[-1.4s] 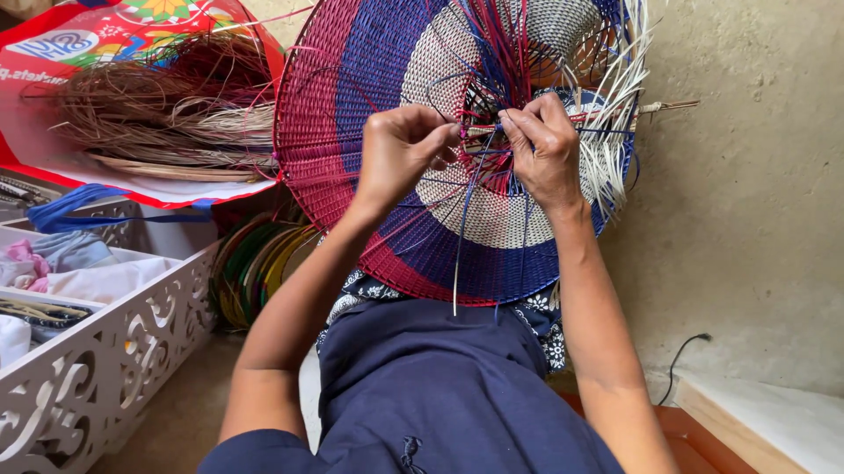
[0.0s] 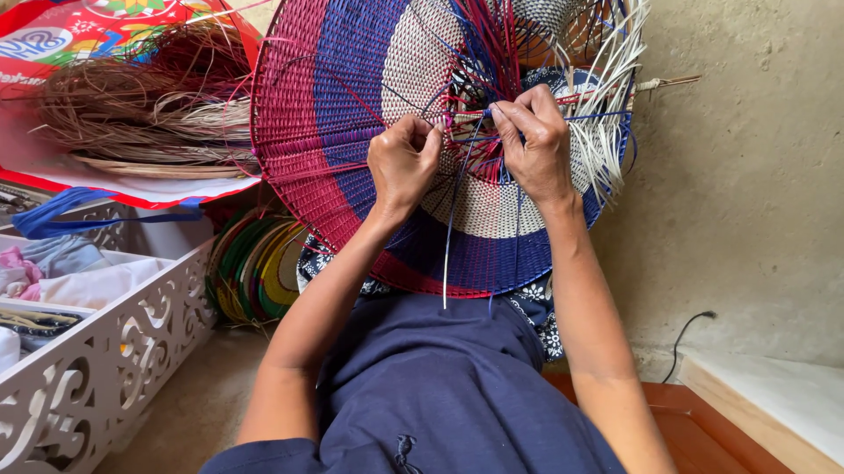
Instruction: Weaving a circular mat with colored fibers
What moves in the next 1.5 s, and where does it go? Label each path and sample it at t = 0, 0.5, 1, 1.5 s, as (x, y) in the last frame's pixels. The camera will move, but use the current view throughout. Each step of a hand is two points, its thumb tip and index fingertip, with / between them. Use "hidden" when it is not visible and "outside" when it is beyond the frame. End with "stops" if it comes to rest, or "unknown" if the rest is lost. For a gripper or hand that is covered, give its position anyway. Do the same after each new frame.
right hand: (497, 110)/(492, 108) (496, 111)/(495, 106) (497, 114)/(496, 105) (486, 135)/(492, 110)

